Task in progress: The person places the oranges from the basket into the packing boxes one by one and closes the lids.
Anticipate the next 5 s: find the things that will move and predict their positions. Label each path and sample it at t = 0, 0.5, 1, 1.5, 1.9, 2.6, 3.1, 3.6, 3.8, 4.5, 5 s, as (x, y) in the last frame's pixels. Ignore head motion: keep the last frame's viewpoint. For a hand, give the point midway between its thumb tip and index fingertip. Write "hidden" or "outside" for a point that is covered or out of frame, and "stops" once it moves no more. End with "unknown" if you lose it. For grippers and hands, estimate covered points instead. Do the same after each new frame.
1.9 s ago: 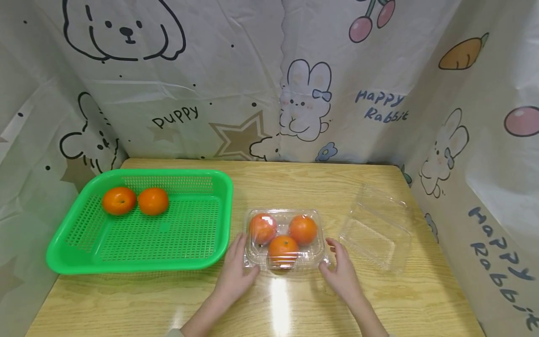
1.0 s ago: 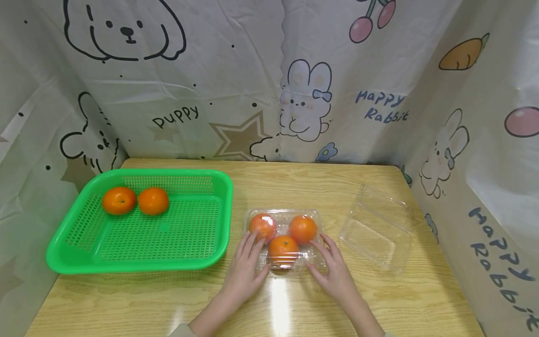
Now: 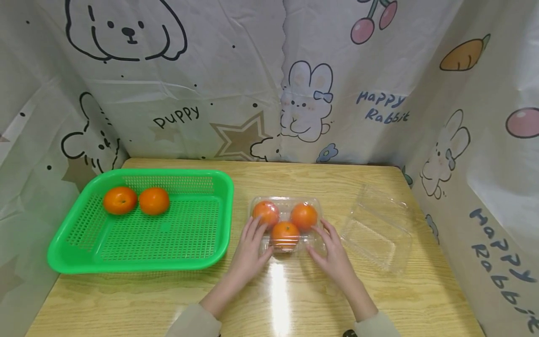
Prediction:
clear plastic box holding three oranges: (286, 225) (286, 214) (287, 205) (288, 197) (288, 193) (287, 185) (286, 182) stops
left hand: (265, 233) (266, 221) (268, 212) (269, 203) (269, 197) (269, 189) (268, 186) stops
right hand: (302, 235) (303, 224) (303, 215) (303, 206) (302, 200) (301, 191) (300, 187) (299, 185) (299, 184) (299, 184) (304, 186)

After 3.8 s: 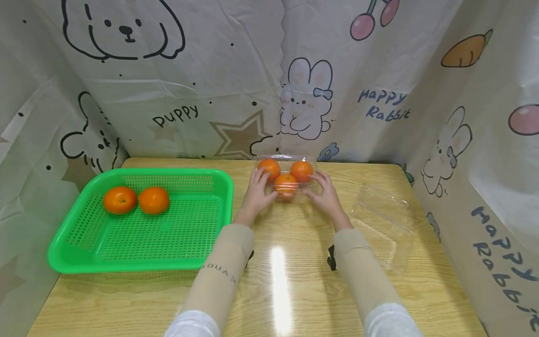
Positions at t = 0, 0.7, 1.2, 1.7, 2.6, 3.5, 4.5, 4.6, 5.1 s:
left hand: (268, 182) (267, 182) (267, 181) (279, 186) (311, 208) (335, 220) (338, 224) stops
right hand: (299, 183) (299, 183) (304, 184) (320, 195) (365, 210) (391, 218) (401, 222) stops

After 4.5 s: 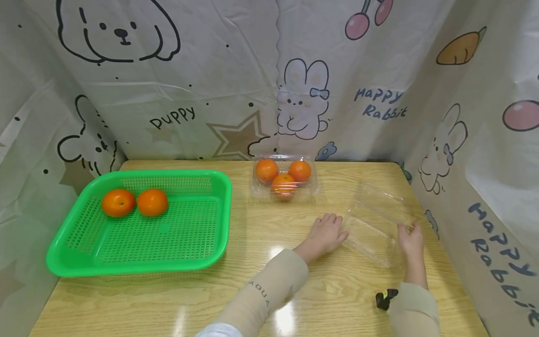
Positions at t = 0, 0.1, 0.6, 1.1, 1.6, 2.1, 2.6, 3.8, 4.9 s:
open clear plastic clamshell box: (377, 224) (377, 224) (377, 223) (374, 220) (369, 218) (362, 217) (355, 217) (345, 217) (327, 216)
left hand: (336, 223) (336, 223) (334, 224) (332, 224) (328, 226) (322, 229) (318, 232) (308, 236) (297, 239)
right hand: (399, 220) (398, 220) (396, 219) (394, 218) (388, 216) (380, 215) (374, 214) (362, 213) (346, 210)

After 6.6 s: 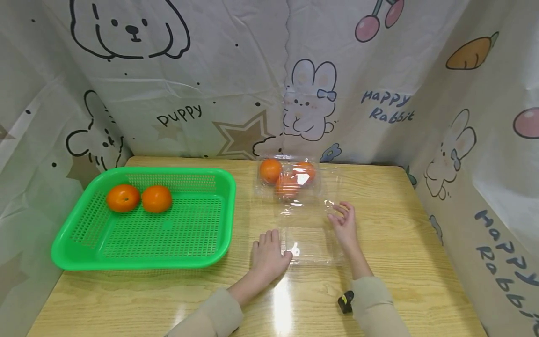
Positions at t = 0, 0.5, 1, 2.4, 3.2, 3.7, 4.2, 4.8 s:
open clear plastic clamshell box: (308, 216) (302, 215) (296, 215) (288, 216) stops
left hand: (277, 242) (272, 245) (264, 242) (256, 243) (257, 240) (258, 229) (241, 215) (203, 197)
right hand: (327, 207) (321, 207) (319, 213) (311, 228) stops

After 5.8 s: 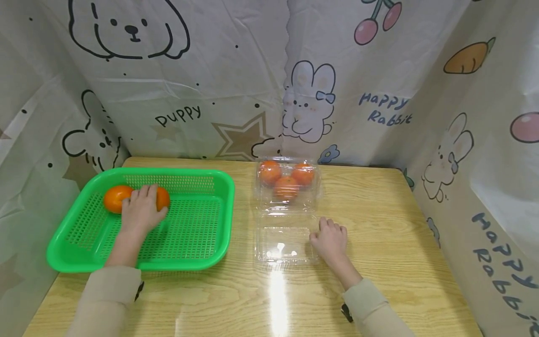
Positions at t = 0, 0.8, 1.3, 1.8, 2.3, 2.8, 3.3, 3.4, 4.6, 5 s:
orange: (156, 199) (156, 199) (156, 199) (156, 199) (157, 199) (166, 199) (176, 196) (179, 196) (228, 195) (244, 201)
left hand: (160, 194) (162, 197) (161, 197) (161, 198) (162, 198) (169, 198) (179, 195) (181, 195) (226, 197) (241, 203)

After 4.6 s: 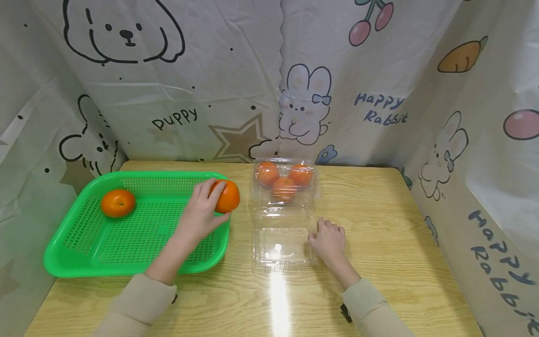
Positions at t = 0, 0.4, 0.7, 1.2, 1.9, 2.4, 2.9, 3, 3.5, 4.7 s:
orange: (225, 197) (241, 202) (250, 208) (263, 217) (276, 226) (285, 229) (291, 231) (292, 232) (296, 234) (295, 234)
left hand: (223, 198) (238, 204) (248, 209) (261, 219) (274, 226) (283, 229) (289, 232) (289, 232) (293, 233) (294, 233)

